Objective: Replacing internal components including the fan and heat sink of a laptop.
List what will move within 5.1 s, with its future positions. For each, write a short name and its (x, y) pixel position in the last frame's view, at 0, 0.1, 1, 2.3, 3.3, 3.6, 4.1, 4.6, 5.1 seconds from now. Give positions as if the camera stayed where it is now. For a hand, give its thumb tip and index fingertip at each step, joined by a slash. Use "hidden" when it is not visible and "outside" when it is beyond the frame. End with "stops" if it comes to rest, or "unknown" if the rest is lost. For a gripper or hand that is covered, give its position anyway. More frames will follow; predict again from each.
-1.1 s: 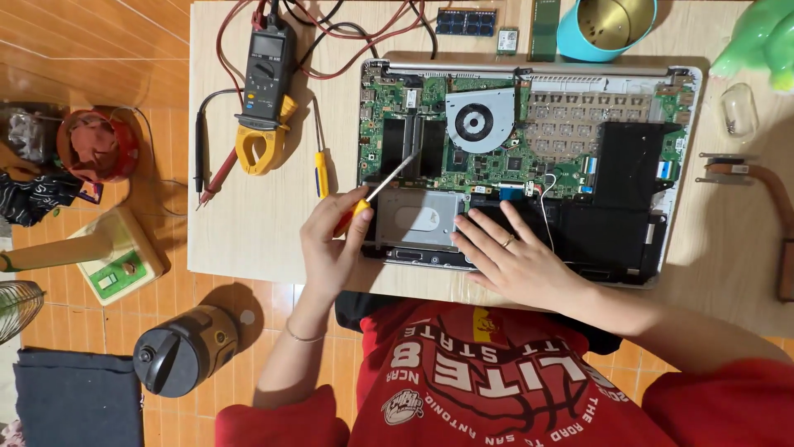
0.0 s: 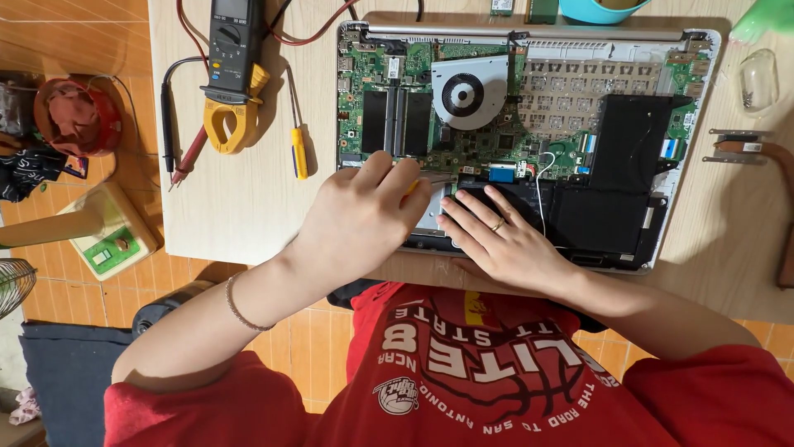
left hand: (400, 206)/(412, 185) (400, 206)/(412, 183) (435, 185)/(435, 183) (446, 194)/(439, 193) (446, 200)/(450, 190) (454, 214)/(466, 200) (445, 190)/(445, 182) (445, 189)/(451, 173) (450, 165)/(419, 169)
right hand: (469, 244)/(444, 215) (468, 244)/(445, 215) (455, 262)/(454, 225) (455, 259)/(454, 221) (456, 260)/(454, 223) (461, 247)/(451, 215) (462, 244)/(449, 214) stops

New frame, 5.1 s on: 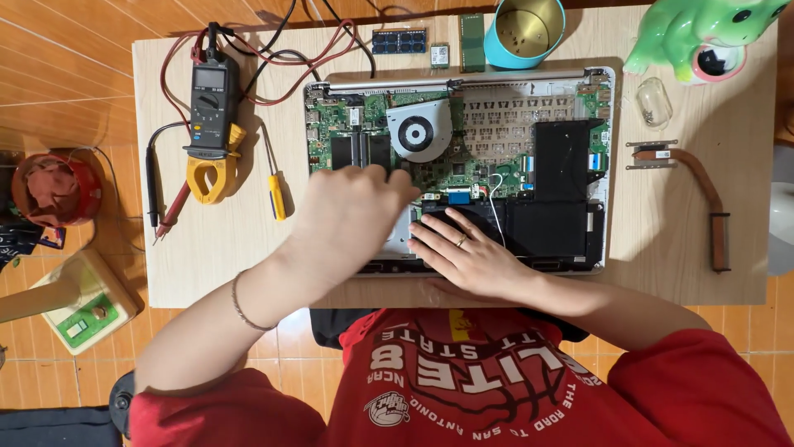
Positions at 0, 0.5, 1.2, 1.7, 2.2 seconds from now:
yellow and red handled screwdriver: hidden (364, 148) (354, 144) (269, 257) (346, 131)
left hand: (409, 194)/(383, 200) (333, 135)/(356, 146) (326, 146)/(342, 144) (272, 270)/(277, 260) (339, 150)/(336, 139)
right hand: (437, 265)/(414, 240) (429, 228)/(421, 212) (445, 215)/(445, 212) (442, 211)/(446, 208) (428, 209)/(436, 202)

